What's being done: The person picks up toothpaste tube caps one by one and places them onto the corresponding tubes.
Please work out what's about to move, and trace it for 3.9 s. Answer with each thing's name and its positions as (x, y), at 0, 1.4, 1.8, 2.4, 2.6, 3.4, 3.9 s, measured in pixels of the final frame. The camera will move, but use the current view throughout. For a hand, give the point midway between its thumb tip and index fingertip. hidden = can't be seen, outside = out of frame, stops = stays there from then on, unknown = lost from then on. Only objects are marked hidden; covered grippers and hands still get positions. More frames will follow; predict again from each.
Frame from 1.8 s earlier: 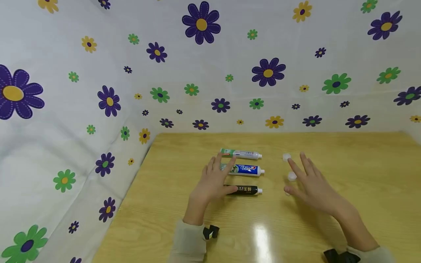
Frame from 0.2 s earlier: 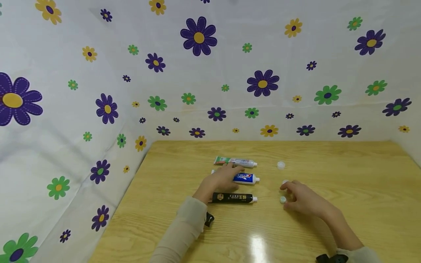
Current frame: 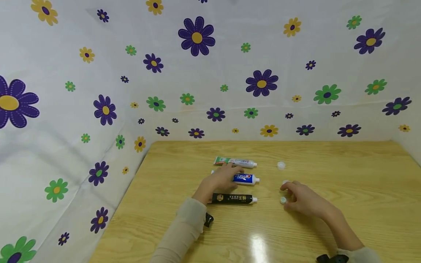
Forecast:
blue and green toothpaste tube: (237, 178) (227, 163) (223, 161) (221, 163) (219, 163) (223, 167) (230, 169)
small white toothpaste cap: (283, 200) (283, 200) (283, 199) (280, 188) (278, 181) (277, 176) (282, 175)
left hand: (233, 176) (224, 161) (219, 160) (218, 161) (217, 162) (221, 164) (227, 167)
right hand: (270, 194) (271, 198) (271, 197) (267, 186) (266, 180) (264, 177) (270, 177)

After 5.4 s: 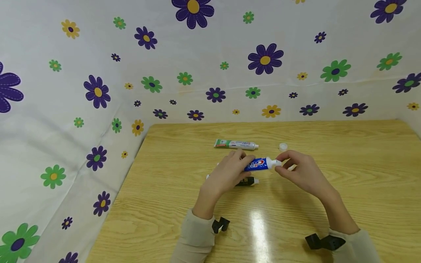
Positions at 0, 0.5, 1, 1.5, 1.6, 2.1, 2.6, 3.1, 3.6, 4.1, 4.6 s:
small white toothpaste cap: (278, 163) (278, 162) (278, 163) (279, 163) (279, 164) (282, 163) (287, 159) (284, 157) (284, 157) (282, 159) (280, 160)
left hand: (245, 163) (244, 163) (244, 163) (245, 161) (245, 161) (247, 161) (253, 160) (250, 158) stops
right hand: (265, 163) (265, 162) (265, 161) (265, 162) (266, 161) (270, 160) (277, 156) (274, 155) (274, 156) (272, 157) (271, 157)

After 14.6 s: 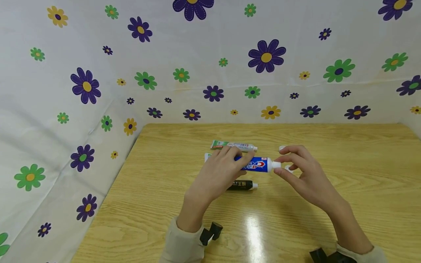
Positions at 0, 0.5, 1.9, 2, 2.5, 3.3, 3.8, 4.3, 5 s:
blue and green toothpaste tube: (247, 165) (248, 165) (250, 163) (250, 161) (252, 159) (254, 150) (249, 150) (250, 152) (255, 151)
small white toothpaste cap: (276, 165) (277, 164) (279, 164) (281, 163) (285, 162) (294, 153) (291, 153) (288, 160) (297, 159)
left hand: (242, 162) (243, 162) (245, 160) (246, 159) (232, 154) (226, 143) (223, 142) (222, 142) (227, 141)
right hand: (267, 166) (267, 157) (265, 163) (266, 160) (272, 161) (280, 152) (275, 153) (275, 162) (283, 160)

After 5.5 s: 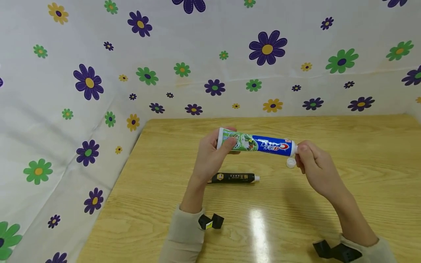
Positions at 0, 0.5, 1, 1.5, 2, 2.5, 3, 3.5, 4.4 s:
blue and green toothpaste tube: (256, 143) (256, 145) (256, 146) (257, 145) (258, 149) (259, 162) (260, 181) (256, 190) (252, 183)
small white toothpaste cap: (297, 149) (295, 148) (296, 149) (301, 148) (300, 152) (297, 163) (294, 185) (288, 192) (283, 184)
black toothpaste tube: (232, 178) (232, 178) (232, 178) (232, 178) (232, 178) (232, 178) (232, 178) (232, 178) (236, 163)
left hand: (228, 135) (229, 139) (229, 140) (228, 137) (230, 144) (234, 161) (231, 178) (225, 188) (224, 179)
right hand: (285, 151) (283, 150) (282, 152) (287, 152) (287, 153) (285, 165) (282, 184) (278, 190) (271, 182)

